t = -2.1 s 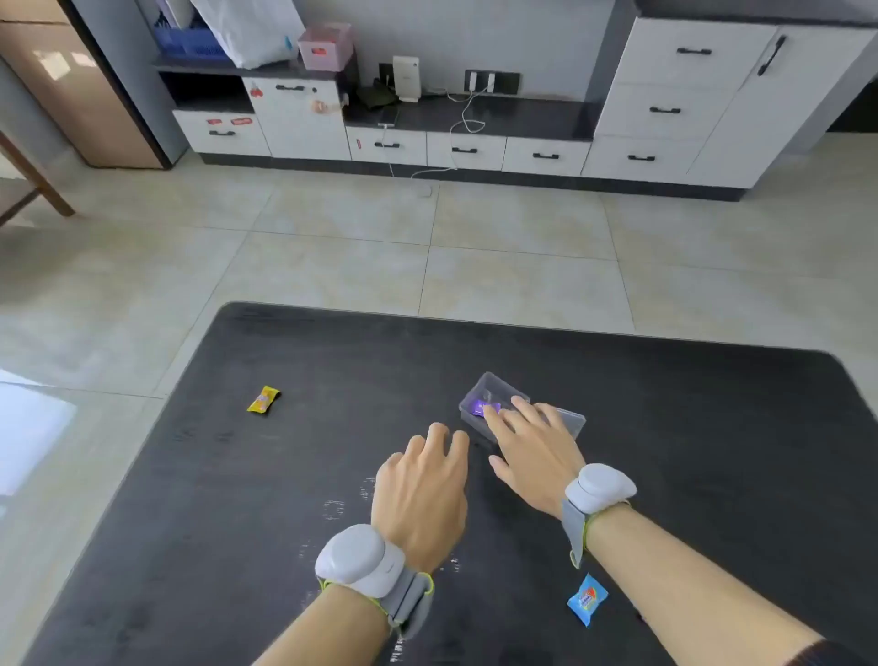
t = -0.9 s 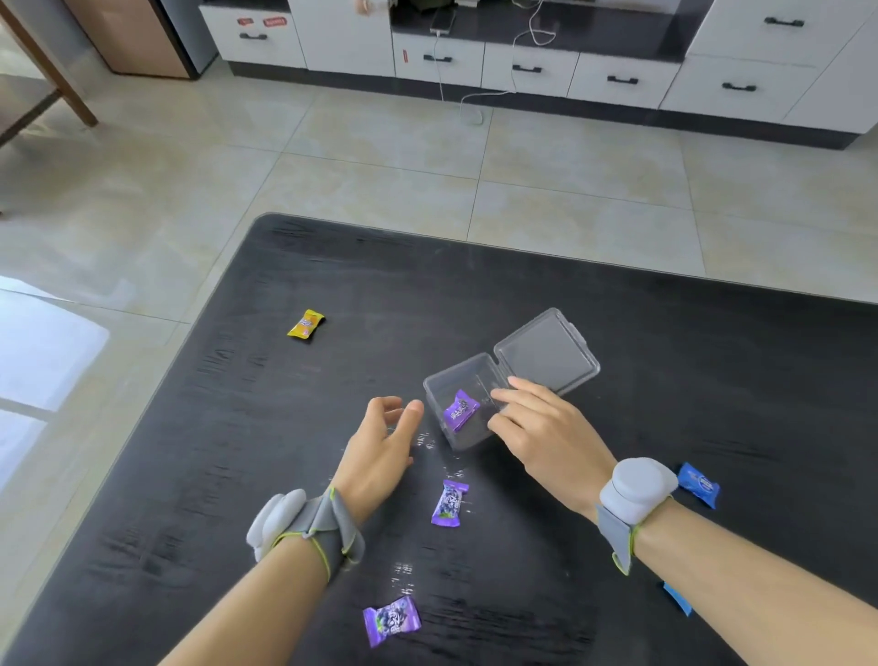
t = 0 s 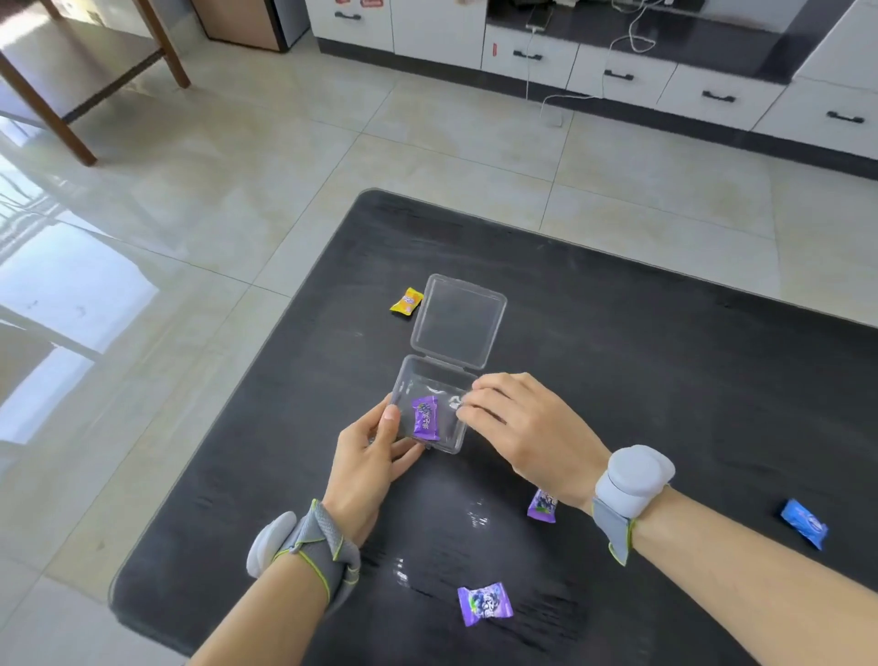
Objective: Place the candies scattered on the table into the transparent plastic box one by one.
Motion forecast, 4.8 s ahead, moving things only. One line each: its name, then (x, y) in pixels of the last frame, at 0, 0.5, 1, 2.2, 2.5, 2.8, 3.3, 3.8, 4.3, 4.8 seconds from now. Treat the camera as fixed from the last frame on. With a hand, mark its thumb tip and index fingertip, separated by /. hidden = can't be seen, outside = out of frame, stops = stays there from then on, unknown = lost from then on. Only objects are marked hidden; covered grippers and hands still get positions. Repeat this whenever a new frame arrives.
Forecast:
transparent plastic box with hinged lid: (435, 393) (341, 360) (328, 351) (531, 418) (582, 440) (607, 452) (704, 493) (740, 505) (742, 505) (698, 548)
yellow candy: (407, 302) (407, 302) (406, 304) (534, 441) (592, 465) (614, 478) (710, 521) (743, 533) (751, 535) (711, 580)
dark blue candy: (804, 522) (804, 522) (804, 522) (804, 522) (804, 522) (804, 522) (804, 522) (789, 515) (810, 517) (682, 564)
left hand: (387, 405)/(407, 389) (302, 383)/(323, 371) (290, 375)/(308, 360) (493, 444)/(515, 428) (538, 461)/(562, 446) (563, 473)/(580, 455) (659, 512)/(667, 492) (696, 520)/(704, 504) (716, 524)/(710, 486) (666, 575)/(677, 547)
right hand: (495, 398)/(468, 407) (429, 326)/(412, 313) (436, 333)/(397, 305) (547, 437)/(553, 401) (648, 459)/(645, 440) (730, 497)/(718, 474) (812, 541)/(806, 511) (810, 535)/(798, 505) (814, 534)/(814, 504) (778, 612)/(776, 573)

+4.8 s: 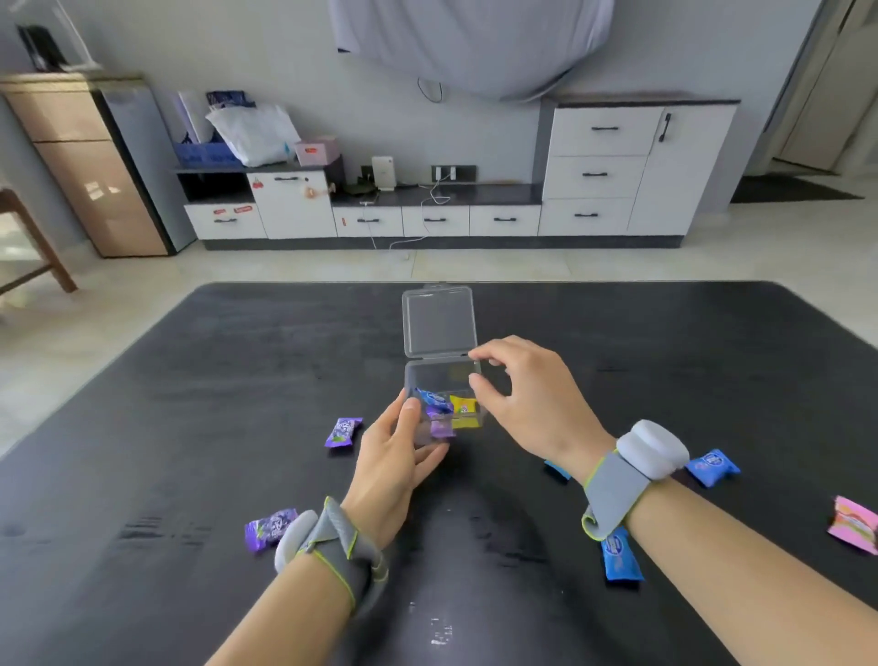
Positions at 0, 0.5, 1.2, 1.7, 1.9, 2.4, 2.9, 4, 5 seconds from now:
transparent plastic box with hinged lid: (443, 386) (291, 432) (164, 489) (189, 478) (203, 469) (237, 459) (262, 460) (452, 481) (497, 482)
yellow candy: (464, 411) (317, 459) (188, 513) (212, 505) (235, 496) (265, 478) (288, 479) (480, 507) (528, 514)
dark blue candy: (432, 400) (275, 452) (143, 512) (171, 501) (196, 492) (215, 484) (239, 484) hidden hidden
purple candy: (270, 529) (269, 528) (267, 526) (255, 455) (212, 458) (251, 478) (273, 480) hidden hidden
purple candy: (343, 431) (343, 431) (343, 431) (343, 431) (343, 431) (343, 431) (345, 438) (459, 505) (504, 507)
long blue candy: (619, 555) (619, 555) (619, 555) (619, 555) (619, 555) (619, 555) (619, 555) hidden (585, 482)
left hand: (411, 402)/(426, 389) (254, 454)/(280, 435) (119, 517)/(142, 485) (143, 507)/(169, 474) (168, 496)/(199, 469) (192, 487)/(215, 457) (217, 485)/(235, 455) (420, 505)/(426, 475) (463, 504)/(465, 475)
right hand: (473, 376)/(468, 354) (369, 465)/(372, 432) (268, 534)/(257, 518) (240, 462)/(237, 442) (192, 464)/(206, 432) (327, 435)/(321, 408) (346, 438)/(341, 425) (496, 467)/(498, 429) (569, 478)/(560, 454)

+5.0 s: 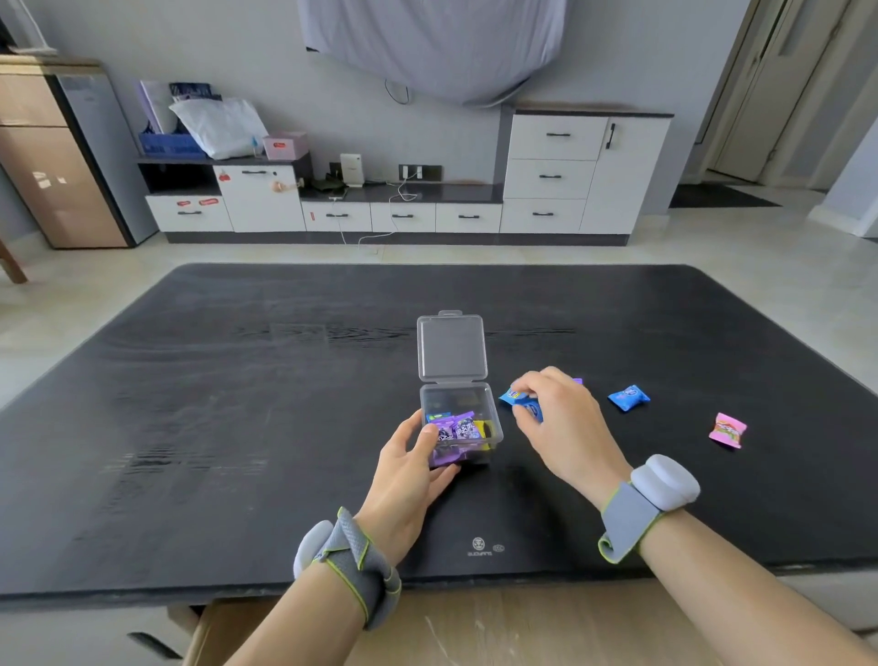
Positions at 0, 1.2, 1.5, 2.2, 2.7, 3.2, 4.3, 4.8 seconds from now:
transparent plastic box with hinged lid: (458, 408) (474, 396) (475, 397) (503, 400) (524, 394) (526, 394) (555, 396) (564, 396)
yellow candy: (483, 431) (495, 422) (496, 424) (525, 423) (545, 422) (547, 421) hidden (586, 429)
purple candy: (464, 427) (480, 414) (481, 416) (510, 415) (531, 414) (531, 413) hidden hidden
long blue candy: (527, 402) (484, 399) (486, 399) (517, 399) (540, 399) (543, 398) hidden hidden
light blue candy with colorful label: (510, 397) (510, 397) (519, 402) (515, 370) (517, 396) (519, 395) hidden hidden
purple candy: (578, 382) (578, 382) (578, 382) (578, 382) (578, 382) (564, 387) (563, 400) (564, 401)
left hand: (430, 425)/(433, 406) (449, 408)/(455, 394) (450, 409)/(458, 395) (493, 409)/(486, 395) (502, 405)/(496, 392) (502, 406)/(502, 391) (543, 409)/(534, 395) (541, 410)/(546, 394)
right hand: (515, 401)/(508, 385) (512, 401)/(505, 377) (520, 407)/(511, 397) (506, 376)/(510, 363) (584, 391)/(555, 365) (575, 403)/(561, 394) (583, 388)/(572, 368) (622, 415)/(616, 393)

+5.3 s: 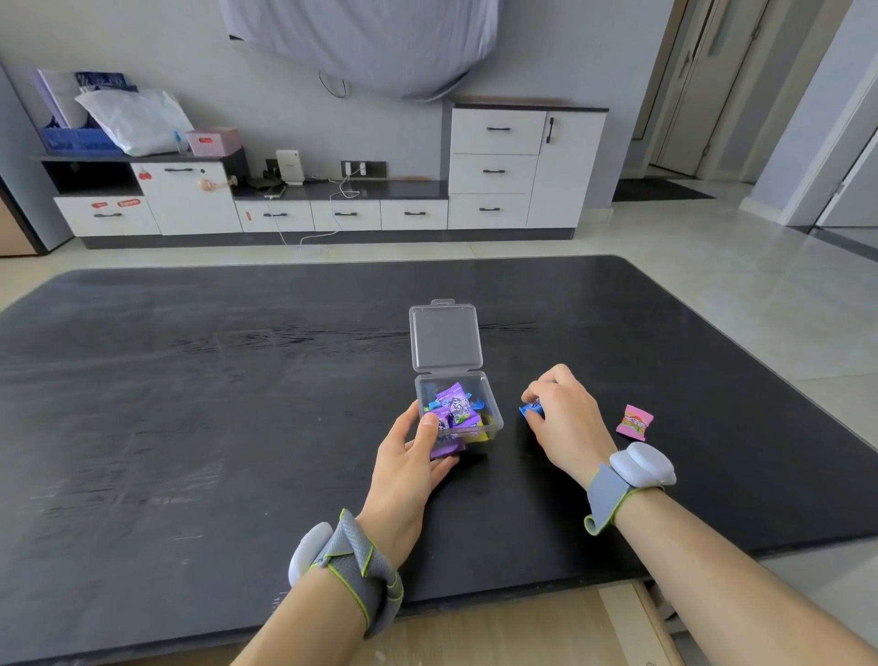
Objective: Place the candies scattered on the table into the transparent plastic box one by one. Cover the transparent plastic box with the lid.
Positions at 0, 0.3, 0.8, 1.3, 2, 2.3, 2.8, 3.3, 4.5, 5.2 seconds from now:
transparent plastic box with hinged lid: (456, 398) (455, 398) (447, 394) (507, 406) (530, 416) (526, 415) (521, 416) (514, 413) (519, 419) (534, 434)
yellow candy: (480, 434) (480, 434) hidden hidden (548, 455) (547, 453) (547, 451) hidden hidden hidden
purple candy: (456, 404) (454, 404) (485, 416) (515, 427) (535, 435) (533, 435) (531, 438) hidden hidden hidden
blue candy: (531, 408) (521, 380) (447, 394) (503, 406) (526, 413) (521, 413) (515, 415) stops
pink candy: (635, 422) (635, 422) (635, 422) (635, 422) (635, 422) (616, 422) (566, 385) (549, 426) (545, 416) (545, 416)
left hand: (430, 414)/(431, 395) (430, 413)/(430, 394) (433, 413)/(432, 396) (488, 421)/(482, 405) (501, 425)/(499, 412) (499, 427)/(498, 415) (496, 431)/(487, 419) (491, 434)/(479, 422) (482, 362)/(469, 352) (499, 361)/(504, 389)
right hand: (540, 409)/(530, 404) (518, 376)/(511, 367) (442, 390)/(437, 372) (530, 391)/(530, 370) (632, 433)/(622, 424) (625, 424)/(612, 422) (575, 383)/(566, 377) (539, 417)/(539, 419) (561, 341)/(553, 333) (592, 357)/(564, 378)

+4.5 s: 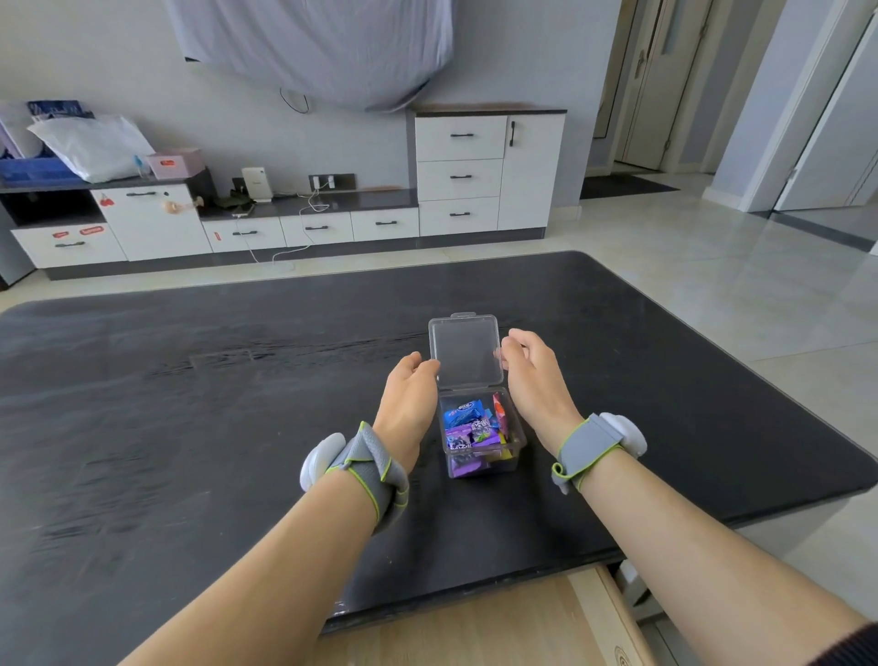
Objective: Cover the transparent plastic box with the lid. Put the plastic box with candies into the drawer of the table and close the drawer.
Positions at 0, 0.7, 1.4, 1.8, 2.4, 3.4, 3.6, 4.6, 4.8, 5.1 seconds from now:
transparent plastic box with hinged lid: (476, 419) (499, 450) (489, 463) (492, 460) (390, 551) hidden hidden outside outside outside
pink candy: (499, 411) (499, 411) (502, 414) (497, 414) (455, 435) hidden hidden hidden hidden hidden
left hand: (434, 365)/(425, 357) (443, 363)/(453, 390) (458, 441)/(454, 430) (456, 444)/(453, 433) (396, 478)/(397, 467) outside/(233, 649) outside outside outside outside
right hand: (510, 339)/(505, 332) (533, 352)/(512, 375) (507, 428)/(518, 413) (505, 432)/(520, 415) (449, 466)/(463, 418) (293, 665)/(313, 598) outside/(297, 644) outside outside outside

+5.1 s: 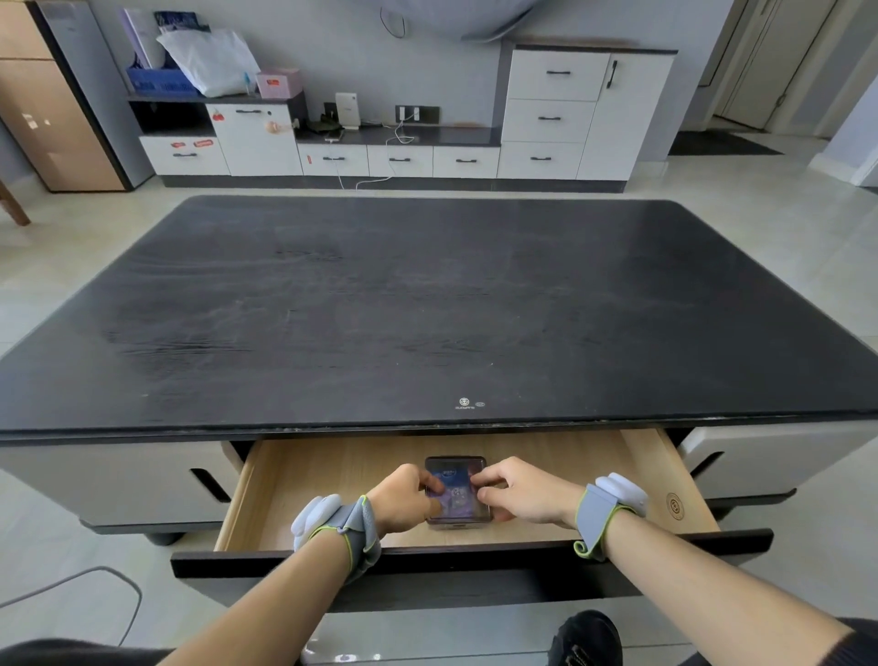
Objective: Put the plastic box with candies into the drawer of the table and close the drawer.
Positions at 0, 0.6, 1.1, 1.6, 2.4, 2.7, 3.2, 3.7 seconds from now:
transparent plastic box with hinged lid: (457, 490) (468, 528) (468, 528) (468, 528) (468, 528) hidden hidden hidden
wooden drawer with black front: (471, 527) (471, 527) (471, 527) (465, 510) (459, 480) (460, 466) (462, 440) (460, 438)
left hand: (434, 505)/(437, 493) (439, 488)/(439, 472) (478, 594)/(469, 534) (436, 609)/(426, 649) (438, 632)/(418, 545) (432, 528)/(444, 470) (416, 561)/(421, 498) (415, 538)/(424, 470)
right hand: (483, 490)/(469, 491) (497, 485)/(482, 463) (485, 632)/(478, 536) outside/(465, 582) (480, 599)/(467, 523) (479, 561)/(465, 501) (475, 525)/(459, 468) (469, 533)/(456, 481)

